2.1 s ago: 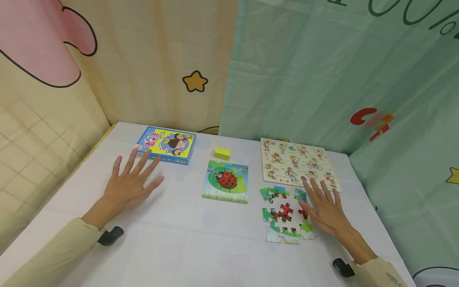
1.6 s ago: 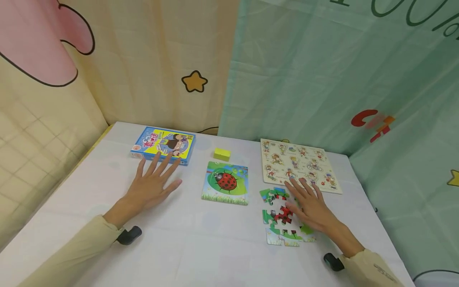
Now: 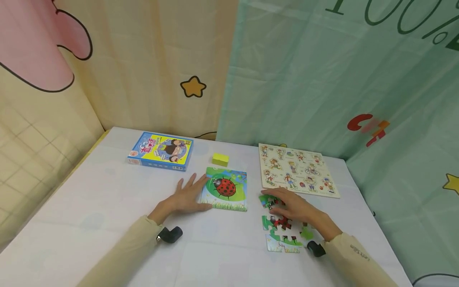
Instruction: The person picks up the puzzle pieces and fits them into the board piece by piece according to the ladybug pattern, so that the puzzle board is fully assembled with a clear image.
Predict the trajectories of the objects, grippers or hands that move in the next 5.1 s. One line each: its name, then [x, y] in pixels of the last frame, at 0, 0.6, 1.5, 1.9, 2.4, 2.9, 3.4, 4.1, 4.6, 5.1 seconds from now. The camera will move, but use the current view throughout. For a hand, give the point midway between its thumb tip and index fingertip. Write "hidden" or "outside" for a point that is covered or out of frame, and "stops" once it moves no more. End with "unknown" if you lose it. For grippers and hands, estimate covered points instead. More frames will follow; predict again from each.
green corner puzzle piece: [267, 200] [267, 201] [252, 192] [240, 184] [221, 181] [214, 177] stops
right hand: [265, 203] [263, 204] [248, 196] [236, 189] [221, 183] [213, 182] [211, 183] [210, 183] [210, 182] [221, 177]

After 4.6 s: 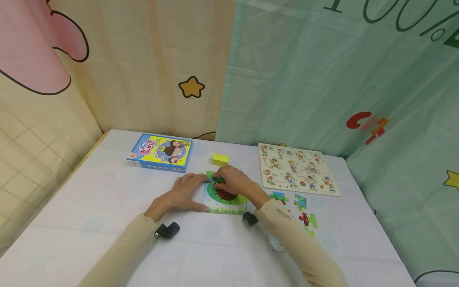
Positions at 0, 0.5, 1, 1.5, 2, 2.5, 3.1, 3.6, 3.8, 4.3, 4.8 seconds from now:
blue-green edge puzzle piece: [279, 197] [279, 197] [279, 196] [278, 195] [278, 196] [278, 196] [273, 196] [257, 188] [252, 184] [240, 179] [233, 178]
right hand: [210, 183] [221, 178] [255, 190] [273, 199] [276, 199] [276, 199] [272, 198] [257, 191] [249, 188] [235, 184] [227, 183]

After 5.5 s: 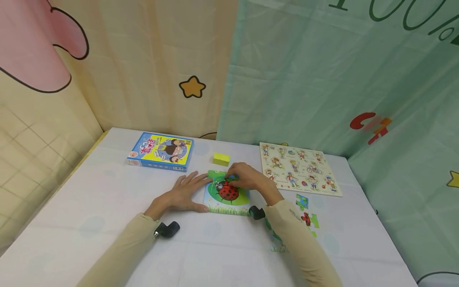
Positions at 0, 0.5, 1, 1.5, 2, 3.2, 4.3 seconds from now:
right hand: [225, 183] [224, 183] [224, 183] [224, 183] [228, 183] [274, 193] [298, 206]

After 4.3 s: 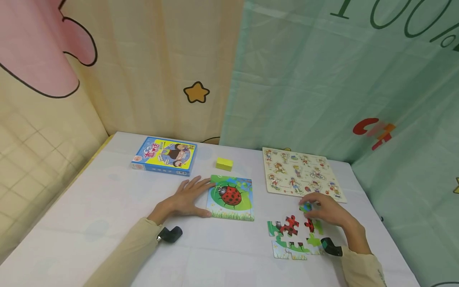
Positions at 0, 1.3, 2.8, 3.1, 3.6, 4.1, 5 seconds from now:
blue corner puzzle piece: [306, 207] [305, 207] [261, 189] [251, 185] [246, 186] stops
right hand: [301, 211] [300, 211] [258, 195] [248, 191] [242, 192] stops

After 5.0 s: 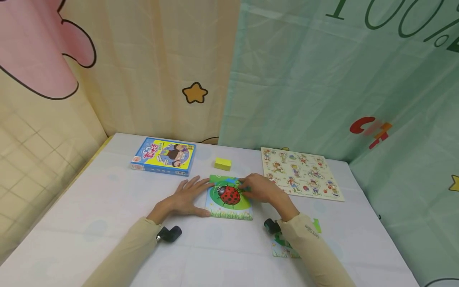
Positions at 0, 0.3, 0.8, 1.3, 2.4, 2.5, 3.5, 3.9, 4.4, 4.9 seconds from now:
green leaf puzzle piece with ladybug head: [272, 227] [272, 227] [272, 227] [272, 227] [272, 227] [272, 227] [272, 222] [264, 213] [243, 202] [226, 197]
right hand: [238, 192] [238, 193] [238, 193] [240, 191] [267, 228] [268, 230] [271, 225] [262, 216] [241, 205] [222, 202]

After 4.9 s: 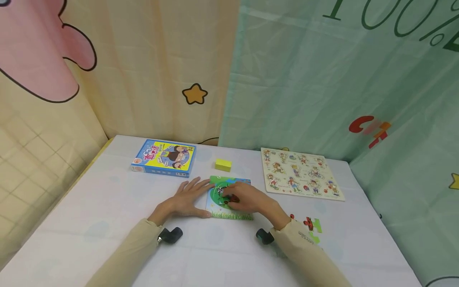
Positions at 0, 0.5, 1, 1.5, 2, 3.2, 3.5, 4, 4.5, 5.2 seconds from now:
green leaf puzzle piece with ladybug head: [226, 197] [221, 196] [217, 196] stops
right hand: [223, 202] [219, 201] [214, 199] [214, 198] [214, 199] [219, 199] [223, 201] [252, 212] [280, 220] [286, 227]

